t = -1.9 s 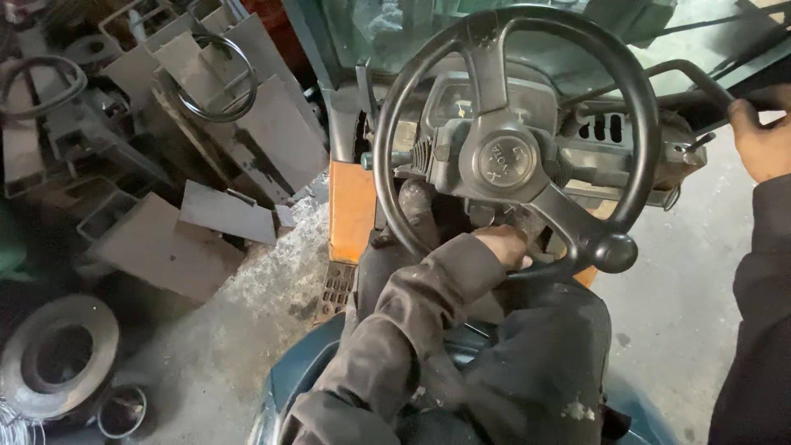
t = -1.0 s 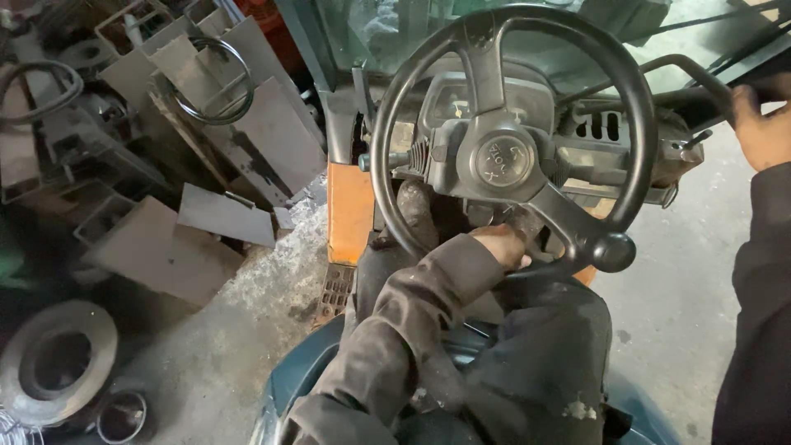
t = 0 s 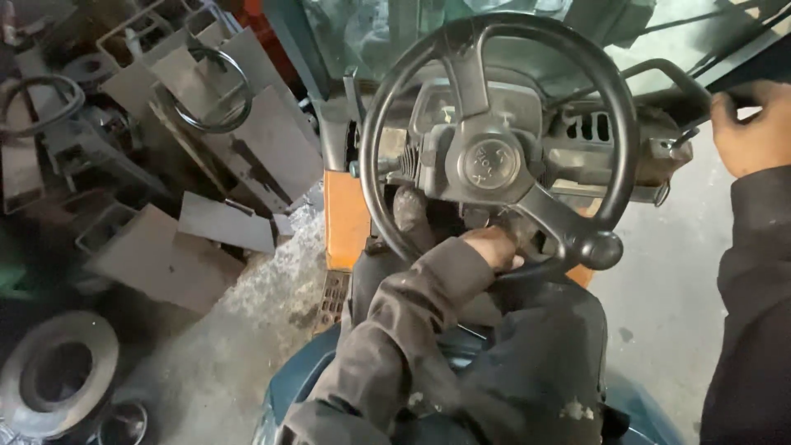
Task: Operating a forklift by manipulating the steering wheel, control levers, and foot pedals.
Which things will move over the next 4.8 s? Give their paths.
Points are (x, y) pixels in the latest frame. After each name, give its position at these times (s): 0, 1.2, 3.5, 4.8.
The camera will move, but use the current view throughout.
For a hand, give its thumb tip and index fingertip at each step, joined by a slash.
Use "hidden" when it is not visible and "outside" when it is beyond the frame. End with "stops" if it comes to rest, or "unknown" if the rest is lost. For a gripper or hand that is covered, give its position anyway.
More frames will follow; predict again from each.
black hydraulic control lever with round knob: (692, 87) (707, 76) hidden hidden
left hand: (523, 262)/(511, 252) (526, 261)/(513, 250) (552, 279)/(555, 268) (623, 400)/(636, 378)
right hand: (729, 105)/(725, 102) (746, 95)/(743, 94) unknown

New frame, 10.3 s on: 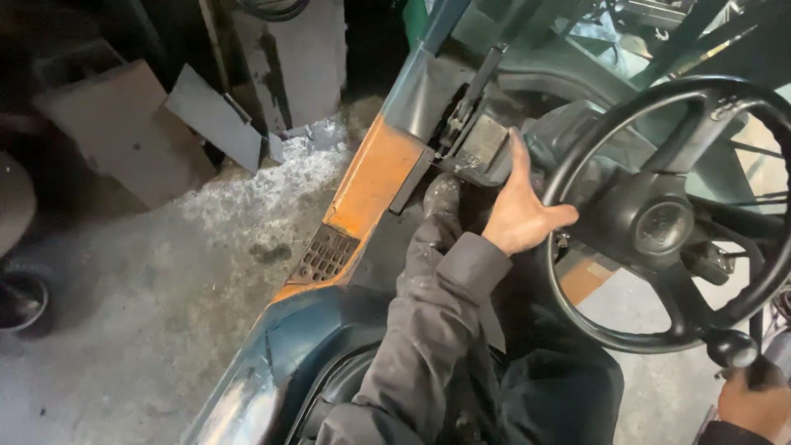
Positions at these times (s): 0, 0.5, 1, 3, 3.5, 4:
left hand: (571, 212)/(502, 131) (574, 215)/(504, 132) (573, 217)/(506, 130) (583, 229)/(536, 135) (582, 226)/(536, 128) (553, 214)/(509, 123)

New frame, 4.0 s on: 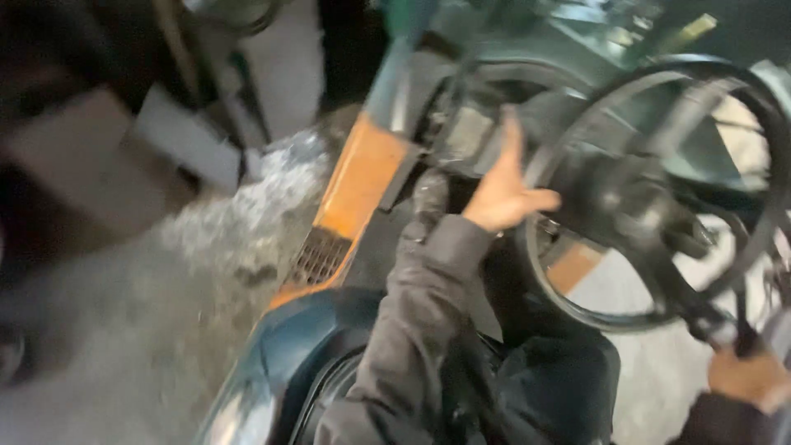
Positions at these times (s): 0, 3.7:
left hand: (557, 204)/(512, 111) (574, 214)/(527, 128)

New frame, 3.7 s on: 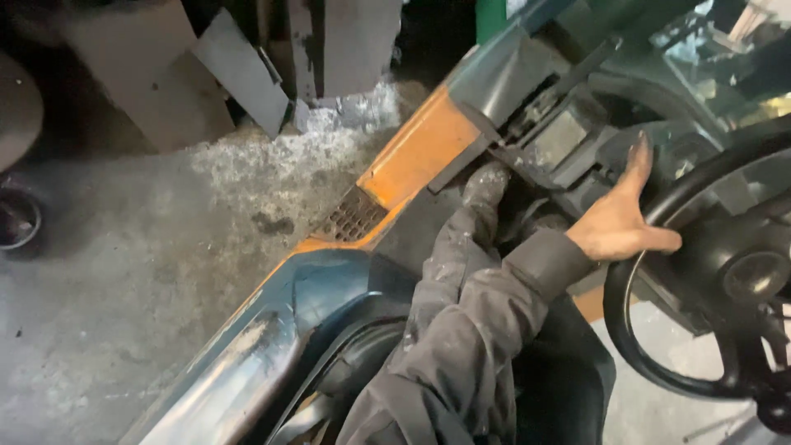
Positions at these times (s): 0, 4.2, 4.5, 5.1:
left hand: (677, 238)/(636, 133) (588, 193)/(571, 89) (589, 195)/(576, 93) (653, 264)/(667, 248)

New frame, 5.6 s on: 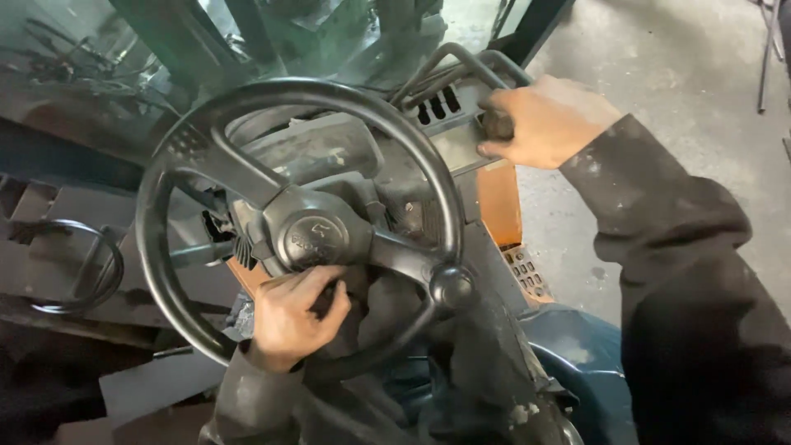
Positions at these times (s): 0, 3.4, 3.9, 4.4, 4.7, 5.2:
black hydraulic control lever with round knob: (482, 77) (389, 92) stops
right hand: (489, 150)/(495, 110) (350, 307)/(350, 295) (349, 306)/(347, 296) (347, 305)/(351, 297) (351, 305)/(357, 297) (347, 302)/(338, 289)

